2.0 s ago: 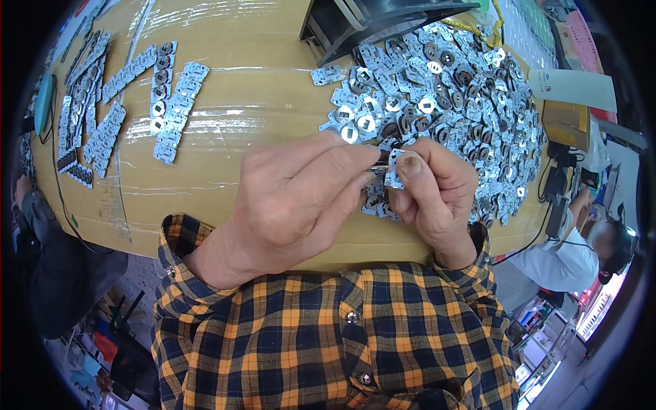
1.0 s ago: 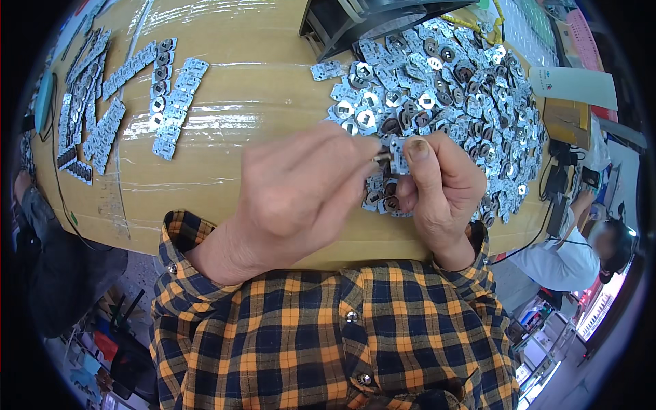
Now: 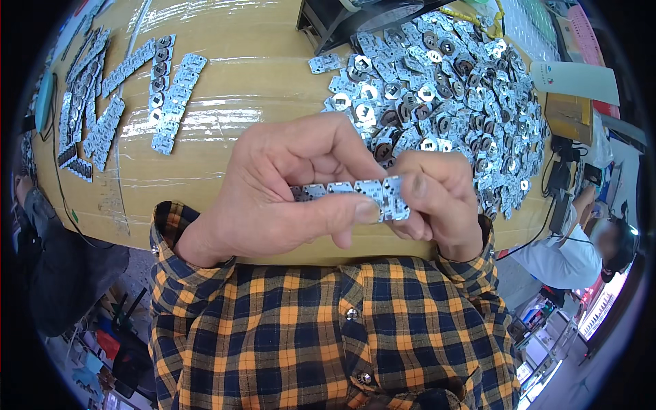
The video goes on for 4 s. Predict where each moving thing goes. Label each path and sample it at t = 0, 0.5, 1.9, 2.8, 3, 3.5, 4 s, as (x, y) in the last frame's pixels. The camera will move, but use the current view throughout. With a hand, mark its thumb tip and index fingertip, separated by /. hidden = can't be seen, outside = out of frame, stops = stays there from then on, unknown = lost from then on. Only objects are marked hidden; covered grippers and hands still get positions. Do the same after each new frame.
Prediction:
strip of small circuit boards: (343, 192) (342, 178) (343, 158) (309, 125) (310, 126) (313, 126) (320, 130)
small circuit board piece: (395, 198) (413, 167) (405, 150) (410, 129) hidden hidden hidden
left hand: (376, 202)/(377, 175) (371, 193)/(370, 157) (357, 164)/(368, 147) (328, 128)/(328, 112) (326, 127)/(325, 111) (331, 129)/(330, 113) (341, 131)/(336, 111)
right hand: (402, 177)/(400, 212) (431, 146)/(418, 186) (429, 135)/(410, 161) (398, 131)/(412, 143) (383, 138)/(398, 138) (386, 123)/(395, 121) (399, 114)/(401, 112)

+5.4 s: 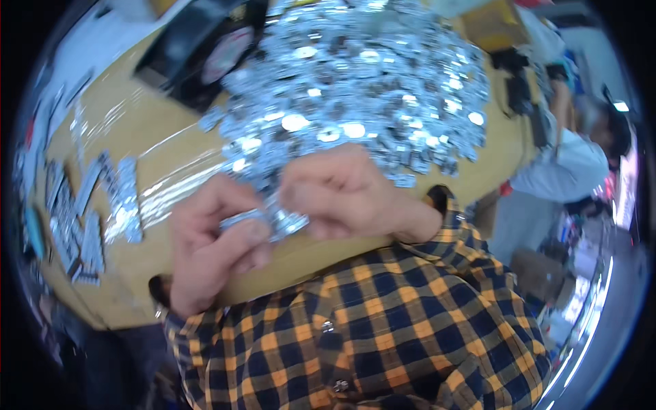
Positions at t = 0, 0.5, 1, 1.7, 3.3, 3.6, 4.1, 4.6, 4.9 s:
strip of small circuit boards: (256, 220) (261, 185) (239, 180) (245, 186) (247, 188) (249, 192) stops
small circuit board piece: hidden hidden hidden hidden (276, 185) (276, 191) (282, 180) (293, 182) (295, 180)
left hand: (262, 222)/(260, 213) (252, 194)/(250, 173) (238, 188)/(230, 165) (251, 194)/(244, 170) (256, 191)/(261, 168) (257, 195)/(263, 175) (265, 193)/(272, 172) (244, 190)/(261, 171) (260, 199)/(255, 168)
right hand: (283, 193)/(307, 212) (291, 157)/(288, 180) (287, 169)/(294, 192) (300, 148)/(306, 167) (296, 167)/(298, 186) (282, 183)/(297, 197) (279, 187)/(295, 194) (298, 157)/(305, 199) (294, 161)/(303, 195)

